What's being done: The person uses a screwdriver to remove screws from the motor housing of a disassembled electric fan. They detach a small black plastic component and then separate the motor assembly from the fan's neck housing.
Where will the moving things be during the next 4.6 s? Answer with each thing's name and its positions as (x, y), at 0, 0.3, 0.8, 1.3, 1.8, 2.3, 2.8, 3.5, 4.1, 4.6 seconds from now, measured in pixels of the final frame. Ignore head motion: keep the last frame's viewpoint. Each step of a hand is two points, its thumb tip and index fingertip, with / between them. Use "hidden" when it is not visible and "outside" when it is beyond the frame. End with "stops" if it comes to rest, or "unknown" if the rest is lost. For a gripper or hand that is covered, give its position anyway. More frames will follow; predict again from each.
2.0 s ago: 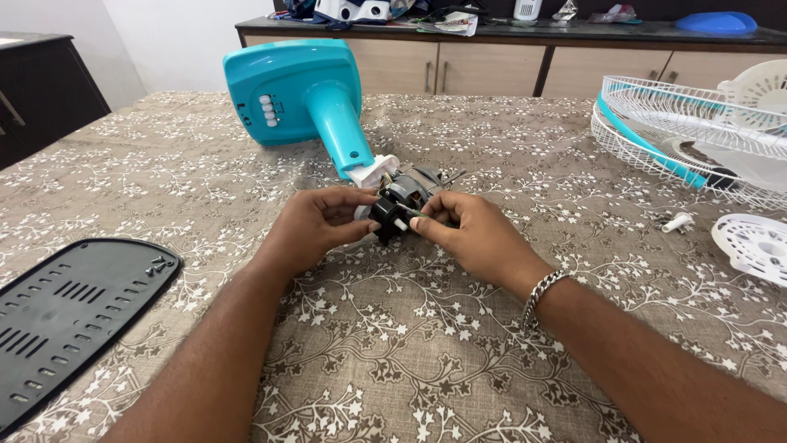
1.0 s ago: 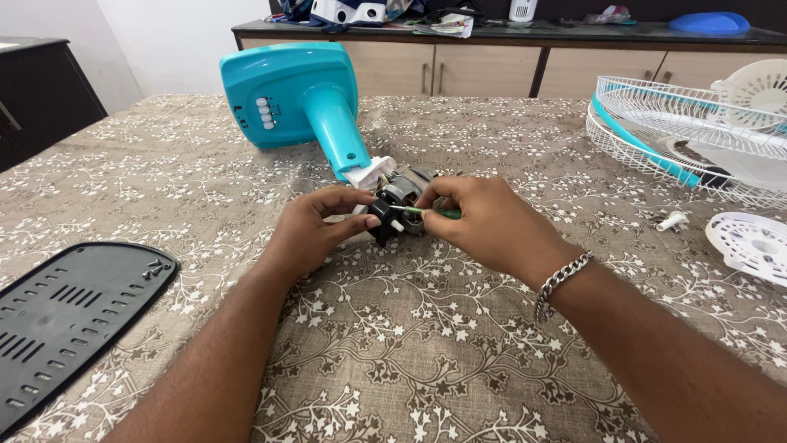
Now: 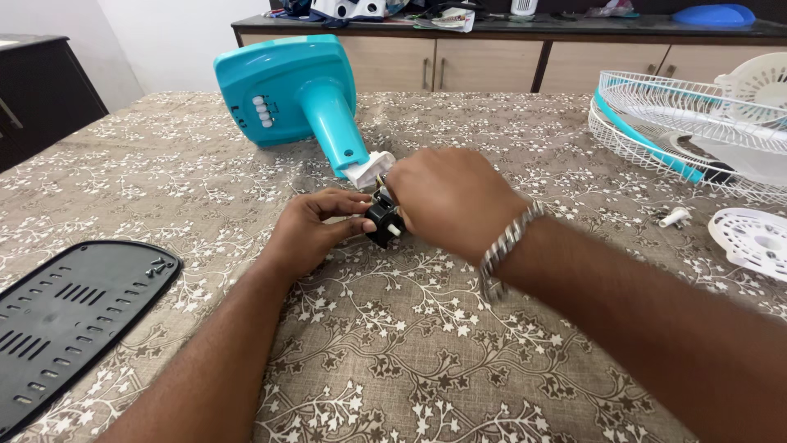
green-handled screwdriver: hidden hidden hidden (403, 296) (385, 294) (402, 290) (458, 233) (438, 239) stops
left hand: (370, 228)/(371, 209) (366, 221)/(368, 212) (371, 238)/(372, 201) (368, 240)/(372, 195) (374, 242)/(377, 192) (381, 243)/(377, 194) (378, 243)/(385, 183) (377, 240)/(388, 200) stops
right hand: (412, 200)/(418, 202) (396, 198)/(395, 189) (420, 239)/(427, 231) (391, 267)/(390, 277) (377, 260)/(378, 274) (384, 263)/(389, 275) (437, 210)/(425, 225) (428, 220)/(409, 229) (432, 218)/(414, 228) (430, 222)/(410, 233)

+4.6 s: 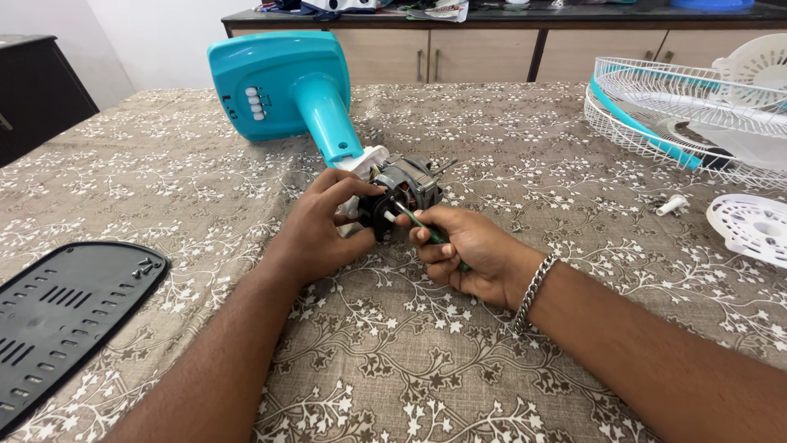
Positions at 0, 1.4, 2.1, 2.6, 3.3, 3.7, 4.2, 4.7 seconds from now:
green-handled screwdriver: (433, 235) (434, 231) (409, 208) (409, 206) (409, 207) (409, 208) (426, 220) (444, 233)
right hand: (423, 215)/(403, 226) (423, 210)/(397, 221) (415, 210)/(412, 232) (413, 211)/(414, 223) (412, 214)/(409, 222) (412, 211)/(413, 229) (419, 189)/(417, 218) (428, 210)/(406, 229)

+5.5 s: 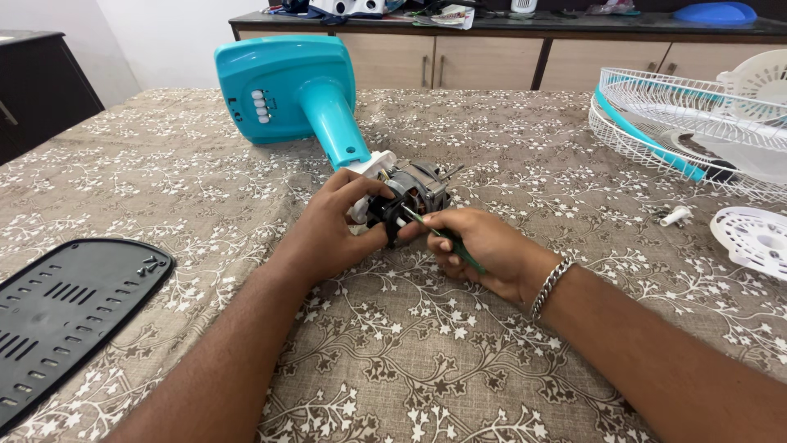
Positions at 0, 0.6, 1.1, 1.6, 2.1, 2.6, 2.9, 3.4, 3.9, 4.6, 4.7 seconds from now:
green-handled screwdriver: (448, 239) (417, 213) (413, 209) (451, 247) (446, 246) (446, 245) (446, 245) (446, 247) (445, 246) (440, 243) (441, 235)
right hand: (429, 219)/(407, 239) (423, 217)/(429, 238) (416, 220)/(424, 226) (436, 219)/(416, 233) (435, 220)/(417, 236) (436, 219)/(418, 234) (435, 219)/(417, 236) (435, 219)/(417, 235) (434, 220)/(416, 235) (422, 216)/(415, 222) (424, 212)/(417, 223)

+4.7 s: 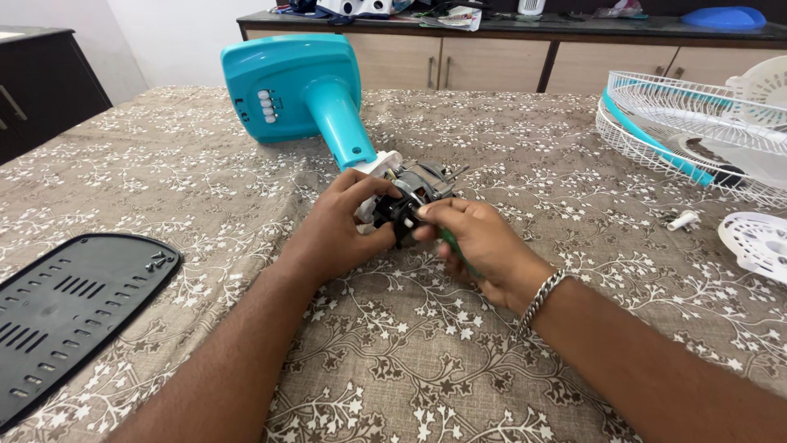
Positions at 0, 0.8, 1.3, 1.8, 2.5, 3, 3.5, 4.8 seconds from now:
green-handled screwdriver: (445, 235) (444, 238) (444, 240) (447, 246) (429, 223) (436, 228) (452, 201) (449, 198)
right hand: (428, 212)/(421, 223) (431, 216)/(419, 233) (431, 217)/(417, 235) (430, 215)/(416, 232) (413, 224)/(424, 226) (417, 235)/(421, 221) (414, 212)/(417, 229) (417, 219)/(425, 218)

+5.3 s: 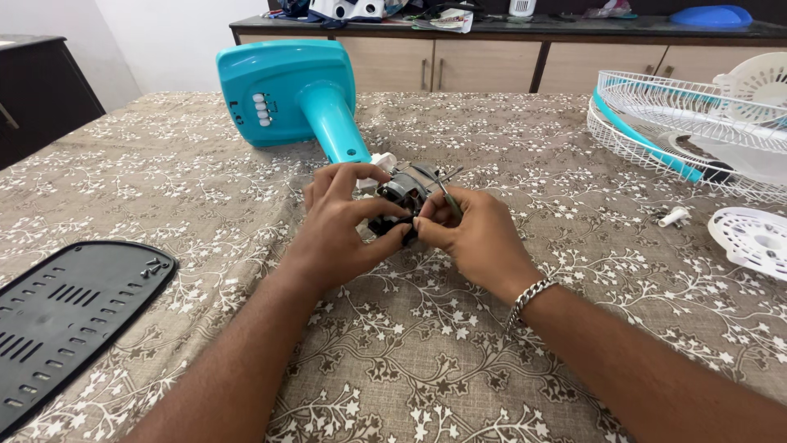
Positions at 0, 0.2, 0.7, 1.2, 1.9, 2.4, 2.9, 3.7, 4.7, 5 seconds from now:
green-handled screwdriver: (451, 203) (454, 210) (462, 212) (539, 181) (530, 213) (519, 219) (506, 202) (490, 213) (497, 216) (521, 228)
small black plastic plate: (393, 224) (393, 226) (396, 226) (397, 232) (404, 184) (354, 156) (406, 168) (422, 178) (435, 178) (456, 178)
left hand: (402, 236)/(400, 219) (406, 231)/(405, 214) (407, 234)/(416, 216) (416, 235)/(418, 223) (374, 177)/(391, 171) (325, 160)/(336, 154) (375, 171)/(384, 168) (398, 189)/(402, 181) (411, 190)/(414, 182) (429, 198)/(427, 190)
right hand: (417, 225)/(425, 226) (421, 227)/(422, 225) (426, 230)/(429, 226) (501, 208)/(501, 201) (504, 242)/(505, 239) (501, 229)/(522, 240) (463, 171)/(467, 183) (457, 181)/(446, 180) (459, 181)/(452, 182) (479, 176)/(469, 182)

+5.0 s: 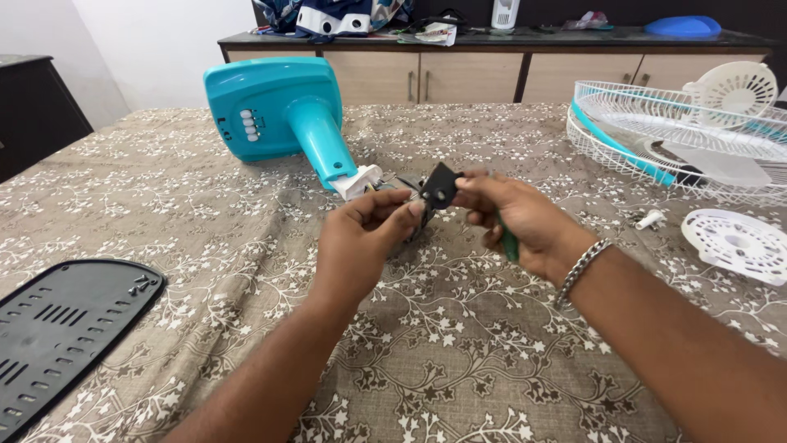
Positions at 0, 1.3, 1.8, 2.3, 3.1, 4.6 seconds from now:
green-handled screwdriver: (505, 234) (527, 153) (410, 227) (440, 201) (453, 197) (517, 223)
small black plastic plate: (440, 186) hidden (571, 198) stops
turquoise fan base with neck: (288, 119) (288, 119) (288, 119) (288, 119) (268, 120) (160, 233)
left hand: (414, 206)/(413, 198) (366, 249)/(356, 199) (351, 216)/(361, 207) (308, 172)/(303, 182) (333, 136)/(340, 163) (336, 206)/(337, 215)
right hand: (463, 184)/(454, 190) (488, 165)/(498, 181) (376, 235)/(389, 250) (406, 200)/(420, 214) (415, 210)/(425, 212) (492, 190)/(491, 215)

